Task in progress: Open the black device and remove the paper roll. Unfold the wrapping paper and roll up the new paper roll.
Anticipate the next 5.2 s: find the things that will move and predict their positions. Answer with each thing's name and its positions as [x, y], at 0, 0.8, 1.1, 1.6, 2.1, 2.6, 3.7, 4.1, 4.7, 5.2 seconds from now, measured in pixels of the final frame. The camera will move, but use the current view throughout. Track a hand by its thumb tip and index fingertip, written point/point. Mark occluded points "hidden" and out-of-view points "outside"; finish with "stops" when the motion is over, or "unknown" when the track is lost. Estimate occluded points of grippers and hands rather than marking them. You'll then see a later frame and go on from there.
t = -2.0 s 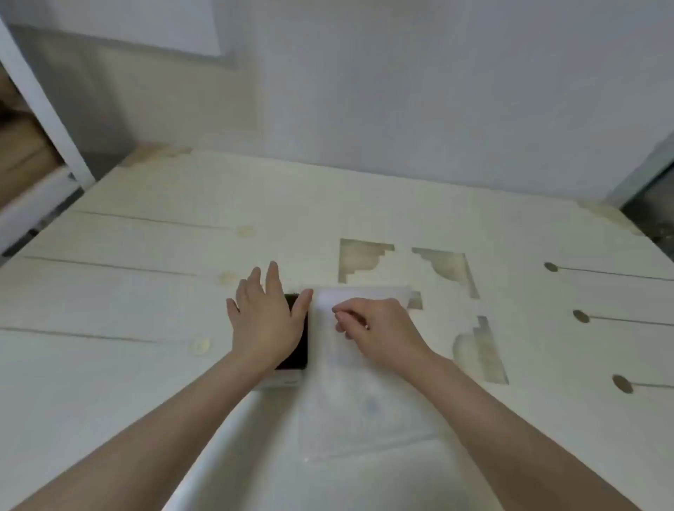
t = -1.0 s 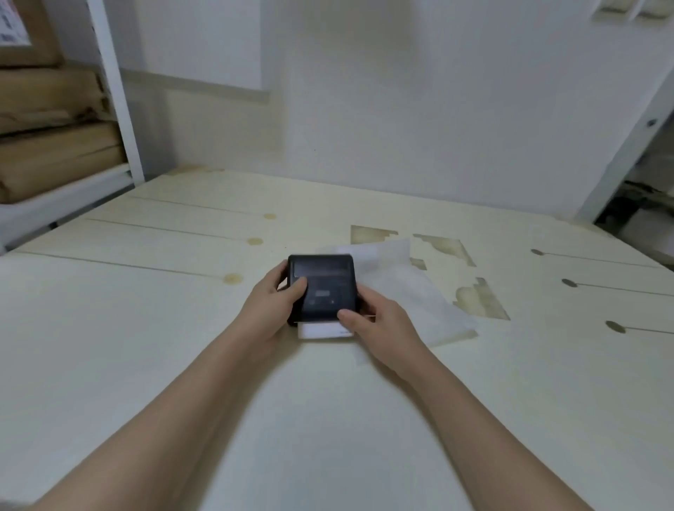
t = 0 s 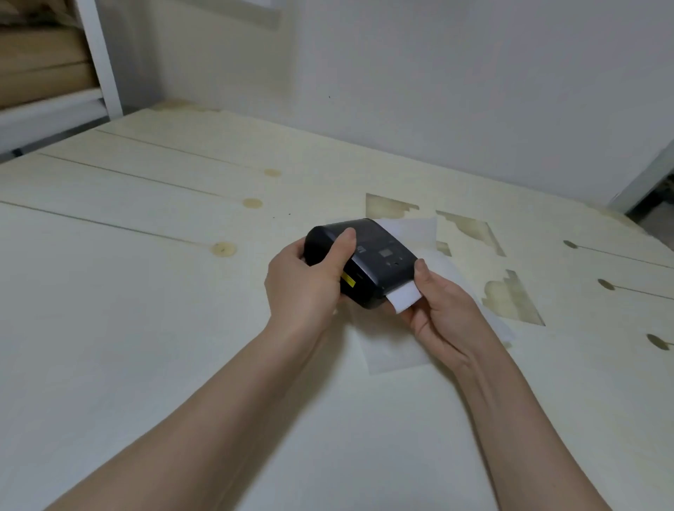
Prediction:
black portable printer: [363, 261] [368, 259] [350, 273] [352, 276] [351, 269] [348, 253] [332, 249] [318, 244] stops
translucent white wrapping bag: [421, 293] [421, 293] [421, 293] [421, 293] [421, 293] [421, 293] [421, 293] [446, 278] [432, 266] [437, 272]
short white label paper strip: [403, 297] [400, 305] [365, 327] [365, 332] [363, 311] [360, 305] [447, 253] [546, 321] [577, 358] [577, 358]
white paper roll: hidden hidden hidden hidden hidden hidden hidden hidden [414, 236] [434, 240]
left hand: [350, 231]/[346, 240] [350, 232]/[316, 220] [326, 247]/[305, 227] [342, 322]/[318, 222] [344, 252]/[310, 208] [337, 170]/[319, 227] [336, 188]/[280, 176] [477, 308]/[452, 262] [476, 313]/[451, 270] [510, 364]/[495, 318]
right hand: [418, 259]/[385, 257] [416, 269]/[395, 263] [386, 294]/[379, 277] [391, 294]/[377, 296] [412, 273]/[389, 278] [378, 302]/[382, 270] [441, 260]/[444, 255] [540, 301]/[540, 298] [501, 319]/[503, 297] [535, 338]/[523, 299]

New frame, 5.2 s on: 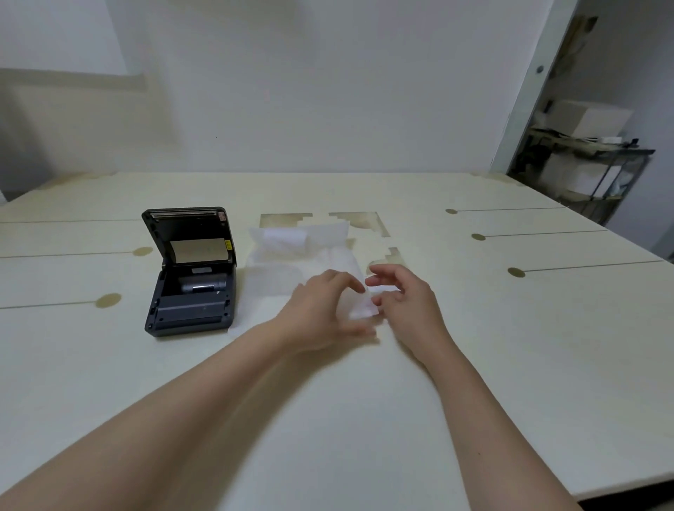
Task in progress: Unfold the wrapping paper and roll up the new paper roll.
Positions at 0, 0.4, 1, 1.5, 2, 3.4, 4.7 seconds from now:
translucent white wrapping bag: [298, 266] [292, 266] [341, 265] [347, 274] [353, 297] [336, 231] [323, 250]
white paper roll: [282, 240] [282, 240] [299, 244] [313, 249] [326, 247] hidden [324, 293]
left hand: [372, 325]/[361, 290] [364, 279]/[361, 278] [315, 269]/[312, 269] [323, 313]/[319, 320] [301, 228]/[277, 234] [305, 223]/[275, 213] [320, 308]/[308, 283]
right hand: [391, 297]/[370, 268] [368, 288]/[363, 285] [425, 273]/[418, 275] [448, 258]/[431, 259] [378, 233]/[392, 237] [353, 233]/[364, 240] [319, 316]/[336, 287]

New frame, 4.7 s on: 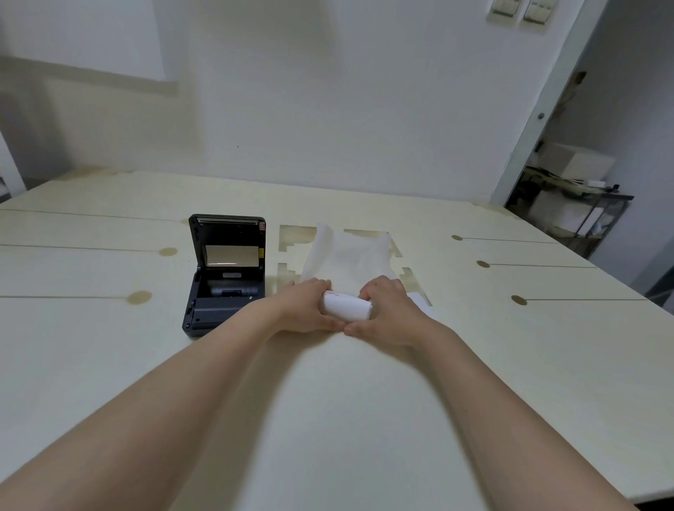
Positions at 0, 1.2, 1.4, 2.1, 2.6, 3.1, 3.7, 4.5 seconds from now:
translucent white wrapping bag: [350, 266] [329, 258] [323, 259] stops
white paper roll: [347, 307] [366, 290] [362, 287] [349, 291] [347, 290] [312, 261] [328, 264] [340, 273]
left hand: [345, 320]/[331, 296] [349, 314]/[326, 256] [366, 304]/[347, 252] [335, 282]/[336, 267] [333, 279]/[337, 263] [289, 259]/[288, 245] [305, 259]/[307, 244] [329, 281]/[313, 252]
right hand: [343, 328]/[358, 301] [379, 305]/[380, 286] [373, 299]/[378, 284] [356, 294]/[352, 282] [357, 285]/[353, 286] [374, 261]/[372, 267] [361, 248]/[358, 243] [350, 272]/[342, 266]

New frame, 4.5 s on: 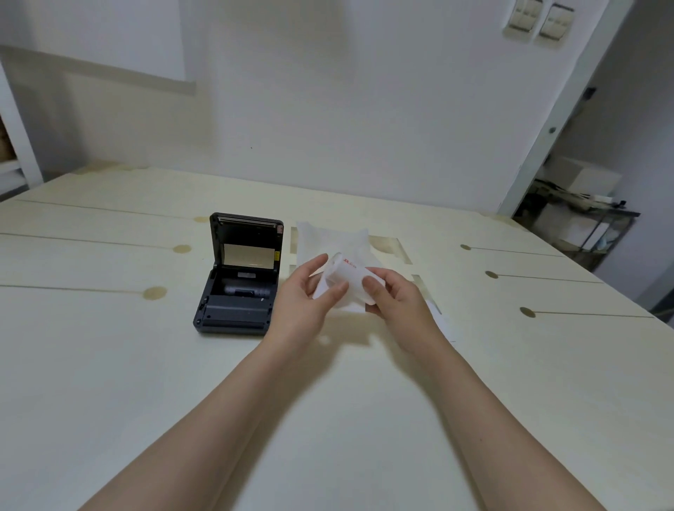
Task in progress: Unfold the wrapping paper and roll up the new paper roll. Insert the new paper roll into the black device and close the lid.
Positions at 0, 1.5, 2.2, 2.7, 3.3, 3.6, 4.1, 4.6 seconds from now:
white paper roll: [355, 278] [249, 277] [246, 288] [252, 288] [255, 289] [254, 291] stops
left hand: [345, 286]/[329, 256] [230, 272]/[233, 245] [236, 295]/[237, 277] [246, 321]/[246, 293] [246, 321]/[245, 317] [238, 316]/[231, 323] [246, 312]/[247, 310] [248, 307]/[225, 282]
right hand: [364, 277]/[357, 271] [258, 286]/[255, 270] [270, 290]/[251, 284] [272, 302]/[267, 298] [277, 314]/[271, 307] [277, 317]/[271, 310] [281, 296]/[275, 307] [281, 221]/[268, 214]

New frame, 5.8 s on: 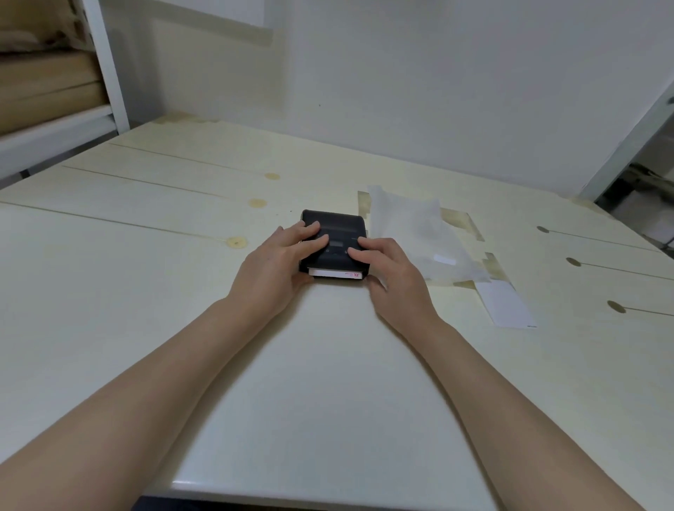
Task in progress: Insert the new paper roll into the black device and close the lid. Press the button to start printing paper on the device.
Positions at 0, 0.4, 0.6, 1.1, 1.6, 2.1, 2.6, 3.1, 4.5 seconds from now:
black portable printer: [333, 243] [335, 244] [334, 244] [337, 248] [354, 237] [359, 241] [352, 231] [346, 242] [348, 241]
white paper roll: [336, 274] [336, 274] [336, 274] [335, 277] [315, 240] [321, 213] hidden hidden [350, 277]
left hand: [309, 269]/[322, 234] [321, 274]/[325, 232] [328, 250]/[324, 237] [323, 247]/[316, 236] [343, 242]/[324, 227] [320, 221]/[326, 219] [304, 200]/[316, 211] [304, 222]/[308, 231] [336, 253]/[318, 224]
right hand: [376, 278]/[352, 250] [365, 283]/[351, 253] [362, 255]/[351, 250] [355, 210]/[361, 226] [374, 232]/[379, 229] [392, 243]/[371, 229] [383, 232]/[369, 219] [373, 244]/[361, 237] [380, 237]/[362, 227]

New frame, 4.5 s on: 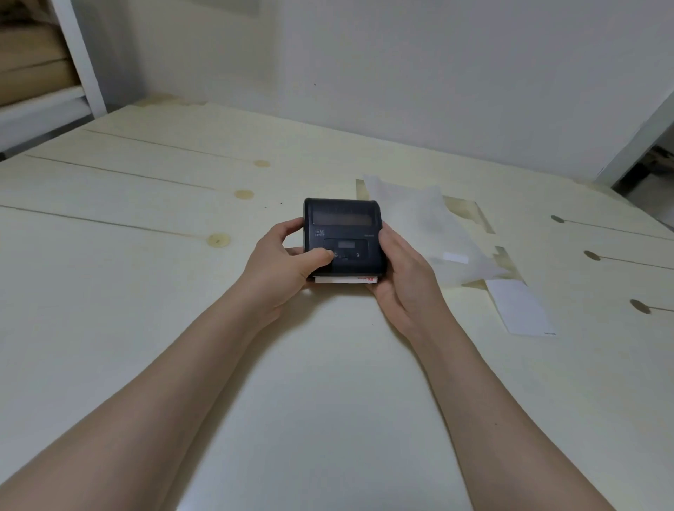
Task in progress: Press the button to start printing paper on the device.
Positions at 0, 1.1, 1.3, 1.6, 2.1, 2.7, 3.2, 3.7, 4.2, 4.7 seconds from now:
left hand: [329, 253]/[309, 219] [329, 251]/[307, 217] [330, 253]/[308, 217] [330, 253]/[308, 217] [330, 253]/[310, 217] [318, 242]/[321, 215] [316, 237]/[322, 209] stops
right hand: [379, 234]/[359, 222] [377, 243]/[364, 219] [375, 244]/[362, 220] [376, 244]/[364, 221] [377, 244]/[364, 222] [365, 257]/[368, 220] [363, 260]/[371, 221] stops

